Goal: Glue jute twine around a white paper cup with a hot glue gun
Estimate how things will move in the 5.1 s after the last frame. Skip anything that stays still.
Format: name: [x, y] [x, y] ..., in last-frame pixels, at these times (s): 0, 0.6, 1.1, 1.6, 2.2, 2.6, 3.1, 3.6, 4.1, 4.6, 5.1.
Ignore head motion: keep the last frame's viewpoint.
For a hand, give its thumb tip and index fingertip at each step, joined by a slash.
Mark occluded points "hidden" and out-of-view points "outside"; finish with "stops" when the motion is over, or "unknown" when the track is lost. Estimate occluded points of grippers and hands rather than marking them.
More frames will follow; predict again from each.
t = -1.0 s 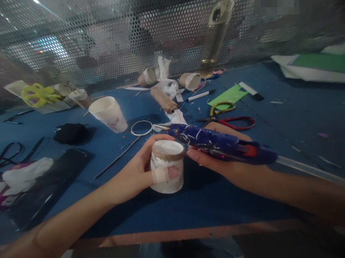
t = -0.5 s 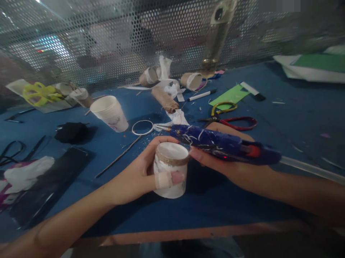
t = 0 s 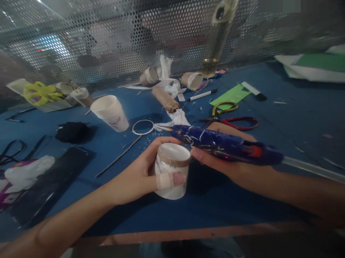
white paper cup with twine band: [172, 171] [173, 172] [174, 173] [174, 173] [174, 174] [174, 175] [173, 175] [173, 173] [165, 166] [154, 157] [145, 160]
blue hot glue gun: [225, 146] [226, 147] [226, 146] [224, 147] [228, 143] [229, 142] [229, 142] [237, 139] [245, 142] [251, 144] [244, 157]
strand of jute twine: [192, 155] [193, 157] [195, 158] [195, 158] [198, 160] [198, 160] [198, 160] [198, 157] [193, 150] [187, 150] [175, 154]
left hand: [186, 183]/[178, 150] [186, 181]/[181, 150] [185, 184]/[181, 150] [187, 187]/[182, 153] [187, 188]/[184, 152] [188, 189]/[183, 152] [189, 187]/[183, 152] [184, 194]/[182, 148] [173, 170]/[173, 142] [150, 154]/[162, 128] [131, 150]/[154, 121]
right hand: [190, 150]/[208, 153] [190, 150]/[202, 151] [189, 151]/[201, 151] [190, 150]/[199, 151] [190, 145]/[204, 148] [190, 145]/[205, 148] [190, 145]/[206, 148] [194, 141]/[214, 151] [200, 142]/[213, 147] [205, 143]/[220, 149] [207, 156]/[222, 162]

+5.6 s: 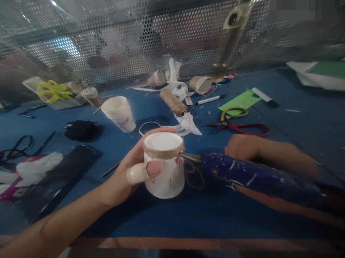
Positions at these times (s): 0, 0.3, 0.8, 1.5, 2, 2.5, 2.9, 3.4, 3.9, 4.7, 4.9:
blue hot glue gun: [270, 183] [267, 186] [266, 189] [265, 190] [264, 194] [267, 189] [268, 192] [267, 190] [269, 187] stops
left hand: [155, 160]/[173, 131] [167, 168]/[173, 132] [167, 168]/[171, 132] [168, 171]/[171, 132] [173, 171]/[172, 134] [165, 170]/[168, 134] [164, 172]/[167, 135] [161, 168]/[168, 132] [159, 170]/[171, 133] stops
right hand: [227, 172]/[242, 179] [226, 169]/[241, 177] [228, 173]/[244, 179] [232, 159]/[245, 177] [236, 164]/[245, 178] [230, 160]/[245, 174] [230, 161]/[246, 176] [229, 162]/[244, 176] [230, 162]/[246, 175] [229, 167]/[245, 174] [227, 168]/[245, 174]

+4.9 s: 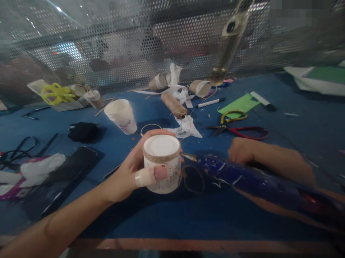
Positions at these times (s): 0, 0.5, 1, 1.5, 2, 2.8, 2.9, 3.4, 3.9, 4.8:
white paper cup with twine band: [162, 164] [164, 160] [179, 167] [181, 166] [181, 168] [185, 173] [185, 174] [186, 178] [184, 177] [188, 174]
blue hot glue gun: [265, 186] [261, 178] [259, 170] [262, 171] [251, 152] [253, 152] [253, 152] [252, 157] [251, 156] [253, 153]
strand of jute twine: [192, 177] [194, 174] [203, 168] [205, 169] [213, 171] [221, 174] [222, 174] [208, 164] [207, 162] [208, 161]
left hand: [163, 172]/[172, 135] [166, 164]/[171, 134] [192, 176]/[183, 141] [197, 176]/[185, 144] [195, 177]/[186, 145] [193, 173]/[193, 150] [193, 173]/[192, 150] [195, 177]/[195, 152] [193, 176]/[193, 151] [197, 179]/[196, 146]
right hand: [226, 169]/[242, 175] [226, 165]/[240, 172] [200, 176]/[217, 164] [208, 166]/[219, 163] [203, 159]/[206, 159] [205, 161]/[211, 160] [205, 161]/[211, 160] [205, 161]/[217, 160] [206, 161]/[220, 160] [204, 156]/[218, 155]

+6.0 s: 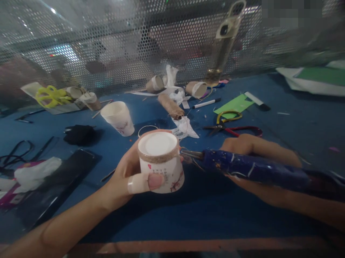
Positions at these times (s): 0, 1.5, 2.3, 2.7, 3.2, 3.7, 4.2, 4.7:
blue hot glue gun: [267, 173] [260, 186] [258, 188] [258, 183] [257, 188] [259, 185] [255, 173] [250, 169]
strand of jute twine: [190, 158] [185, 155] [185, 154] [184, 153] [185, 154] [186, 154] [190, 166] [191, 164]
left hand: [159, 179]/[169, 131] [165, 176]/[167, 138] [171, 175]/[166, 140] [170, 175]/[168, 144] [172, 171]/[167, 145] [170, 171]/[170, 144] [165, 168]/[164, 140] [166, 163]/[166, 138]
right hand: [221, 170]/[241, 176] [226, 159]/[236, 175] [225, 162]/[238, 175] [224, 165]/[239, 171] [223, 163]/[237, 174] [223, 170]/[237, 175] [218, 167]/[236, 171] [216, 163]/[232, 168]

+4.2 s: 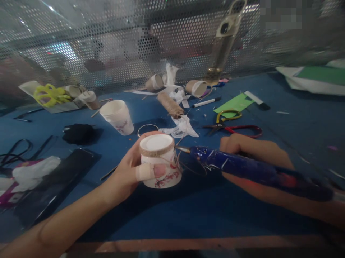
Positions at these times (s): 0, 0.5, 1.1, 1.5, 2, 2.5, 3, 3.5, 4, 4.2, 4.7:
white paper cup with twine band: [160, 161] [159, 158] [171, 161] [174, 161] [173, 160] [174, 164] [177, 166] [179, 169] [180, 171] stops
blue hot glue gun: [254, 171] [250, 167] [240, 164] [228, 162] [238, 158] [234, 145] [232, 146] [231, 147] [234, 145] [235, 147] [236, 149]
strand of jute twine: [190, 164] [190, 162] [195, 165] [194, 165] [194, 157] [195, 158] [197, 160] [198, 159] stops
left hand: [164, 166]/[164, 139] [166, 161]/[166, 137] [185, 167]/[175, 142] [193, 169]/[180, 141] [190, 165]/[176, 142] [191, 172]/[178, 146] [192, 175]/[181, 149] [195, 175]/[182, 149] [198, 172]/[184, 149] [197, 175]/[186, 151] [197, 177]/[185, 151]
right hand: [218, 165]/[235, 170] [216, 161]/[232, 167] [192, 178]/[206, 161] [192, 169]/[202, 160] [198, 159]/[209, 155] [193, 153]/[203, 157] [193, 155]/[206, 156] [195, 154]/[206, 157] [196, 154]/[205, 156] [197, 153]/[206, 155] [198, 156]/[207, 156]

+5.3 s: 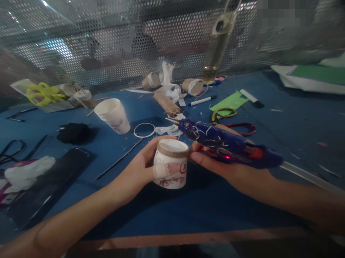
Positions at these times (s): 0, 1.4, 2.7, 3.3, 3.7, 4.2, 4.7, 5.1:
white paper cup with twine band: [171, 163] [156, 148] [151, 146] [151, 146] [152, 148] [152, 150] stops
blue hot glue gun: [228, 144] [252, 157] [238, 163] [237, 165] [239, 165] [241, 170] [239, 167] [236, 139]
strand of jute twine: [191, 153] [186, 150] [177, 153] [176, 152] [173, 155] [174, 158] [177, 158] [183, 157]
left hand: [179, 165]/[177, 141] [162, 155]/[161, 129] [165, 153]/[152, 130] [166, 152]/[153, 131] [164, 155]/[156, 132] [163, 157]/[158, 133] [162, 156]/[158, 135] [168, 155]/[159, 137]
right hand: [187, 153]/[199, 151] [206, 154]/[221, 160] [208, 153]/[222, 162] [211, 154]/[226, 163] [210, 156]/[225, 165] [209, 160]/[226, 170] [209, 157]/[225, 166] [192, 144]/[207, 147]

